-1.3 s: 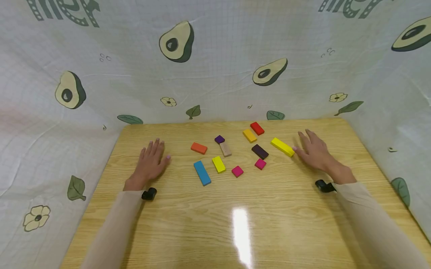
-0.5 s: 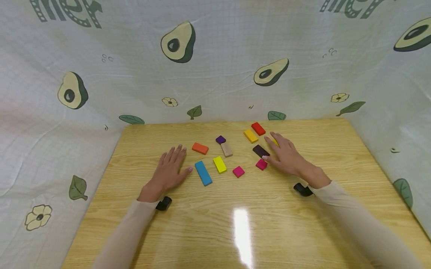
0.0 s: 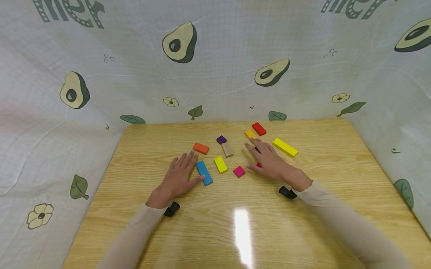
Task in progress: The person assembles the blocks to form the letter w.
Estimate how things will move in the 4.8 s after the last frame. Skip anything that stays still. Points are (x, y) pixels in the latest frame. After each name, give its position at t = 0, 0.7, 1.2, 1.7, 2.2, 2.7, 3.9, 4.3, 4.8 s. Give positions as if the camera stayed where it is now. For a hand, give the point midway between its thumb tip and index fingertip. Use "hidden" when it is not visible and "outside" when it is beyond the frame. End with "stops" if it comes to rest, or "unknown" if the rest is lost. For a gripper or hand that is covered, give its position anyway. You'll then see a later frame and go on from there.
long blue block: (204, 173) (204, 173) (204, 173) (205, 173) (193, 172) (179, 173) stops
short bright yellow block: (220, 164) (220, 164) (220, 164) (221, 165) (220, 165) (220, 165) (207, 163) (196, 160) (188, 157)
left hand: (200, 168) (207, 175) (208, 175) (208, 175) (196, 174) (180, 175) stops
right hand: (248, 155) (226, 163) (220, 167) (220, 168) (220, 167) (220, 167) (207, 164) (194, 163) (186, 159)

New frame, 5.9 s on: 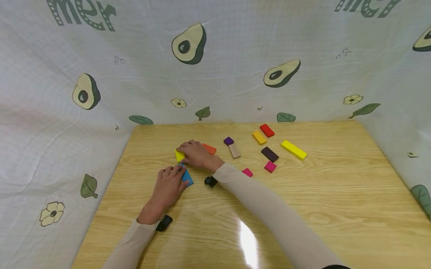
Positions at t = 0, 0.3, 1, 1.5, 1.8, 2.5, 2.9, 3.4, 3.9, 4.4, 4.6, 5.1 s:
pink square block: hidden hidden hidden hidden hidden (247, 174) (247, 174) (244, 178) (225, 183) (209, 185) (204, 187) (200, 187)
right hand: (177, 156) (176, 157) (176, 158) (199, 158) (219, 162) (248, 174) (249, 177) (245, 181) (225, 187) (207, 189) (203, 190) (198, 190)

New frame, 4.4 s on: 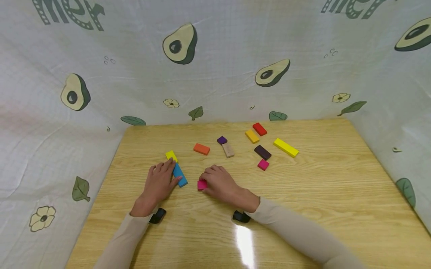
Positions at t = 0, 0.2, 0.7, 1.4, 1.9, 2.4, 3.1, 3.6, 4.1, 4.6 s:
pink square block: (203, 185) (199, 186) (194, 186) stops
tan wooden block: (228, 150) (228, 150) (228, 150) (228, 150) (228, 150) (227, 150) (227, 150) (227, 151) (226, 153) (214, 163)
right hand: (201, 188) (197, 189) (193, 189) (193, 185) (207, 165) (222, 152) (228, 152) (230, 152) (227, 154) (214, 164)

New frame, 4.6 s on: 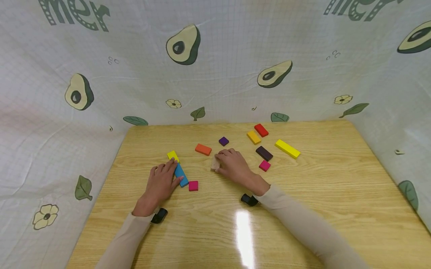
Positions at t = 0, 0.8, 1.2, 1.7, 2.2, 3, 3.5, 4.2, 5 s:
tan wooden block: (215, 163) (203, 172) stops
right hand: (216, 164) (203, 174) (202, 175) (202, 174) (207, 162) (207, 153) (201, 152) (204, 153) (206, 156)

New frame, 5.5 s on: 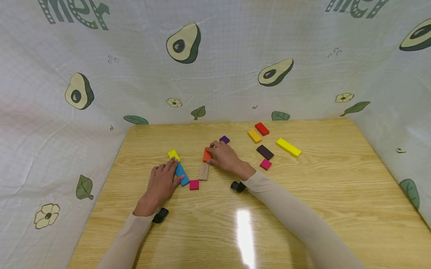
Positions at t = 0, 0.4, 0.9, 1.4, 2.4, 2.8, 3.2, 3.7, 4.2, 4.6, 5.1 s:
purple square block: (224, 140) (224, 140) (224, 140) (224, 140) (224, 140) (224, 140) (225, 140) (223, 141) (218, 145) (216, 146) (215, 147)
left hand: (179, 171) (179, 171) (179, 171) (186, 167) (208, 165) stops
right hand: (206, 156) (206, 156) (205, 157) (209, 155) (228, 142) (226, 141) (225, 141) (223, 142) (218, 145) (216, 147) (216, 148)

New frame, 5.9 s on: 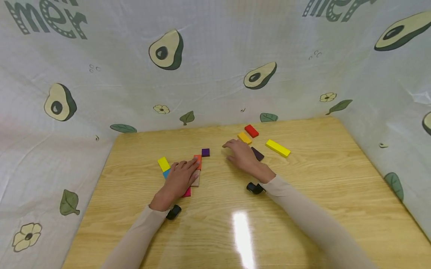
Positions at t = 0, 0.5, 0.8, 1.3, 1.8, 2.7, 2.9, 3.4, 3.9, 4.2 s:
dark brown block: (258, 155) (258, 155) (258, 155) (258, 155) (254, 154) (251, 152) (246, 152) (229, 158) (219, 161) (217, 162)
right hand: (226, 153) (245, 154) (255, 154) (262, 156) (258, 155) (254, 154) (249, 153) (231, 159) (220, 162) (218, 163)

